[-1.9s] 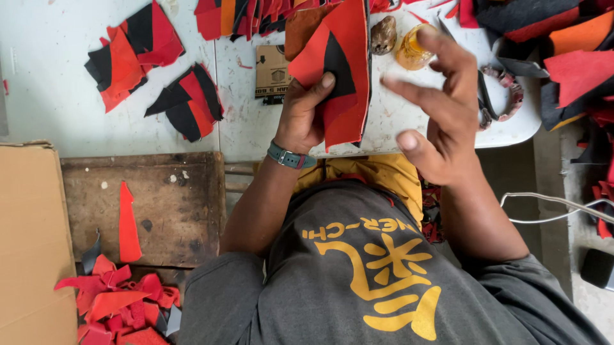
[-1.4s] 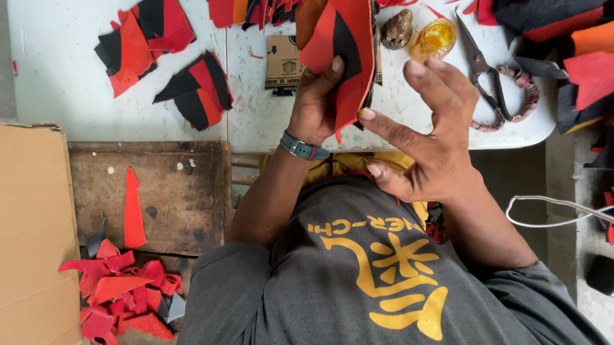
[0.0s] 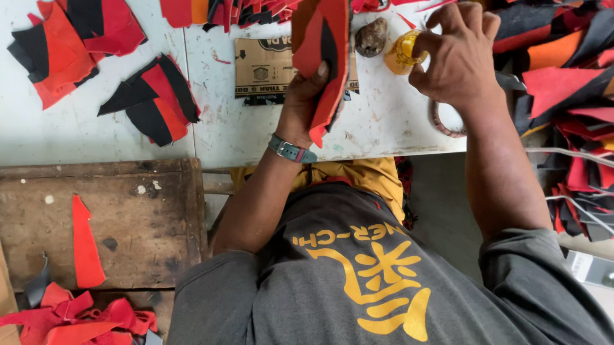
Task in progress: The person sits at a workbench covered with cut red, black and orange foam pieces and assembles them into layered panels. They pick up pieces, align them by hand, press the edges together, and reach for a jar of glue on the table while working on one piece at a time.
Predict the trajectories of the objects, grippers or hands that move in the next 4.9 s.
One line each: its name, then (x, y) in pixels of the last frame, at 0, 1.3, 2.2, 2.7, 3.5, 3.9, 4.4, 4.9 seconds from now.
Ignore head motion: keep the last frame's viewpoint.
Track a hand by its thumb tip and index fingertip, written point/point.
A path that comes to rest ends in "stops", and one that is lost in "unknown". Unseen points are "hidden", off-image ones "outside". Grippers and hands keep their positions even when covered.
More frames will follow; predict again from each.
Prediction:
orange-red foam panel stack with black triangle: (324, 56) (344, 41) (316, 45) (320, 51) (334, 52) (331, 55) (331, 42) (347, 41)
left hand: (321, 68)/(333, 64) (337, 50)/(352, 39) (311, 65)/(314, 43) (322, 69)/(321, 46) (330, 73)/(334, 53) (330, 78)/(333, 52) (331, 59)/(323, 33) (340, 58)/(336, 30)
right hand: (426, 73)/(422, 56) (378, 113)/(383, 52) (411, 73)/(421, 47) (411, 75)/(421, 49) (394, 145)/(397, 98) (405, 128)/(407, 73) (426, 87)/(432, 39) (413, 113)/(416, 60)

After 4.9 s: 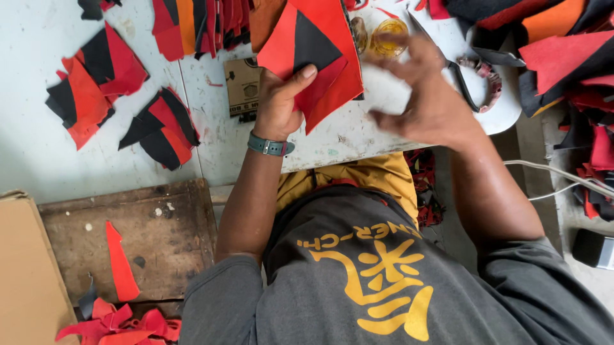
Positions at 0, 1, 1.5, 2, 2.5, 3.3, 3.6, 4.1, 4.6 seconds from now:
orange-red foam panel stack with black triangle: (313, 53) (309, 87) (316, 110) (290, 101) (284, 102) (298, 106) (296, 105) (308, 115) (308, 112)
left hand: (308, 71)/(302, 44) (307, 113)/(309, 84) (313, 133)/(317, 92) (293, 114)/(280, 82) (289, 116)/(279, 82) (299, 121)/(294, 87) (299, 122)/(295, 84) (309, 131)/(304, 94) (308, 133)/(308, 100)
right hand: (383, 116)/(373, 65) (363, 129)/(343, 88) (381, 109)/(372, 62) (355, 165)/(371, 107) (357, 185)/(351, 146) (350, 188)/(339, 131) (358, 191)/(341, 131) (369, 163)/(345, 97) (367, 156)/(355, 85)

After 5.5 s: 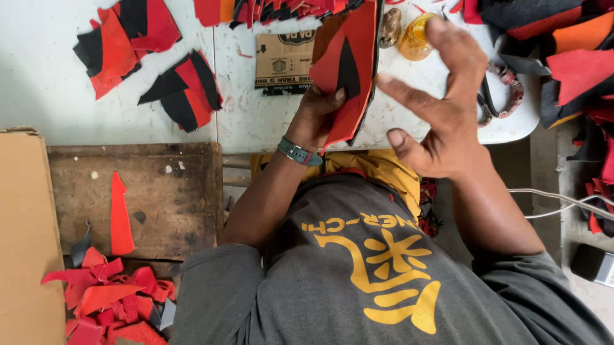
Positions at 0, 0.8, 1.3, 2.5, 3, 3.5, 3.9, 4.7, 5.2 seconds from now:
orange-red foam panel stack with black triangle: (346, 73) (342, 66) (152, 71) (116, 108) stops
crimson foam panel stack with black and orange stripes: (224, 11) (224, 11) (224, 11) (224, 11) (224, 11) outside outside (341, 33) (358, 51)
printed cardboard piece: (290, 58) (290, 58) (290, 58) (292, 62) (302, 54) (310, 56) (314, 59) (319, 65) (319, 65)
left hand: (342, 94)/(347, 74) (340, 84)/(338, 62) (125, 78)/(110, 64) (114, 109)/(74, 89) (229, 13)/outside (241, 6)/outside outside (282, 36)/(259, 15) (311, 43)/(294, 55)
right hand: (395, 132)/(388, 82) (417, 141)/(413, 93) (394, 126)/(415, 75) (300, 118)/(298, 62) (302, 111)/(301, 62) (305, 110)/(303, 61) (306, 110)/(305, 61) (349, 29)/outside (373, 51)/outside

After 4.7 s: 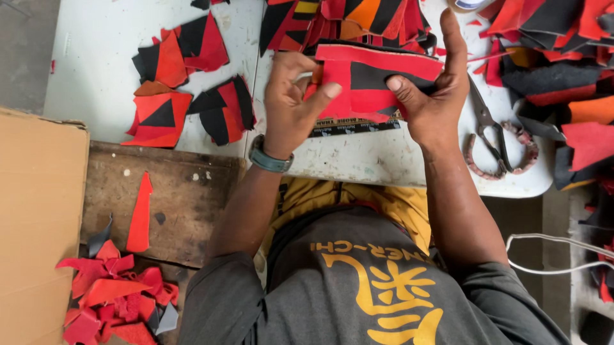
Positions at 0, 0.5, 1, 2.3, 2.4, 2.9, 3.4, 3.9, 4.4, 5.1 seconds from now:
crimson foam panel stack with black and orange stripes: (376, 81) (390, 98) (392, 110) (378, 100) (378, 99) (396, 104) (398, 109) (393, 111) stops
left hand: (331, 80)/(313, 62) (352, 88)/(335, 95) (358, 99)/(344, 81) (351, 105)/(356, 86) (353, 104)/(359, 87) (369, 111)/(380, 90) (373, 117)/(383, 96) (366, 119)/(376, 100) (362, 121)/(373, 101) (360, 120)/(370, 101)
right hand: (387, 81)/(445, 18) (405, 101)/(475, 43) (413, 107)/(470, 51) (429, 112)/(442, 89) (432, 110)/(443, 86) (459, 119)/(472, 75) (437, 132)/(446, 81) (435, 121)/(447, 70) (422, 124)/(431, 85) (401, 140)/(405, 98)

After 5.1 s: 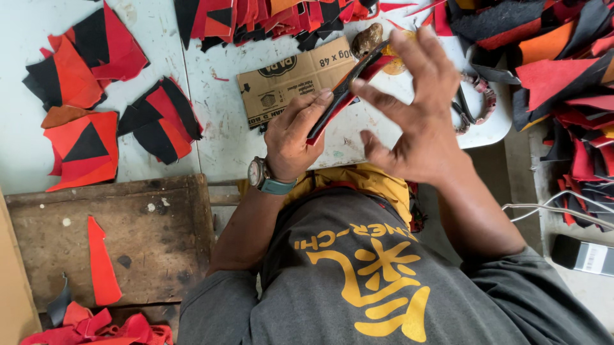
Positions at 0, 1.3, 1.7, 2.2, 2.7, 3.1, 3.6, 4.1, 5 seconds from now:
crimson foam panel stack with black and orange stripes: (347, 91) (344, 78) (343, 77) (356, 78) (359, 80) (355, 83) (354, 84) (350, 93) (337, 87)
left hand: (319, 112)/(327, 91) (315, 105)/(321, 78) (318, 103)/(324, 77) (328, 106)/(334, 80) (328, 115)/(335, 85) (320, 117)/(332, 84) (325, 115)/(333, 88) (321, 122)/(329, 92) (314, 106)/(313, 89)
right hand: (369, 129)/(364, 82) (396, 76)/(401, 52) (412, 94)/(413, 65) (368, 155)/(355, 94) (352, 169)/(333, 118) (360, 154)/(350, 112) (349, 168)/(334, 119) (364, 140)/(359, 84) (421, 75)/(428, 38)

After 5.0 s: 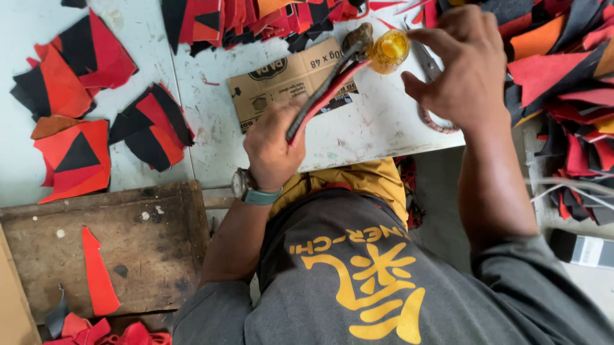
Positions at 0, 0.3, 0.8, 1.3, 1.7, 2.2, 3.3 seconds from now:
crimson foam panel stack with black and orange stripes: (326, 91) (324, 92) (329, 78) (343, 85) (343, 89) (346, 96) (344, 96)
left hand: (304, 111)/(302, 94) (302, 94)/(295, 85) (311, 96)/(304, 86) (320, 106)/(318, 92) (322, 108)/(319, 93) (326, 108)/(321, 98) (327, 116)/(323, 102)
right hand: (412, 76)/(418, 38) (388, 72)/(390, 50) (404, 87)/(412, 48) (381, 115)/(385, 63) (371, 128)/(376, 76) (347, 146)/(347, 95) (355, 139)/(357, 94)

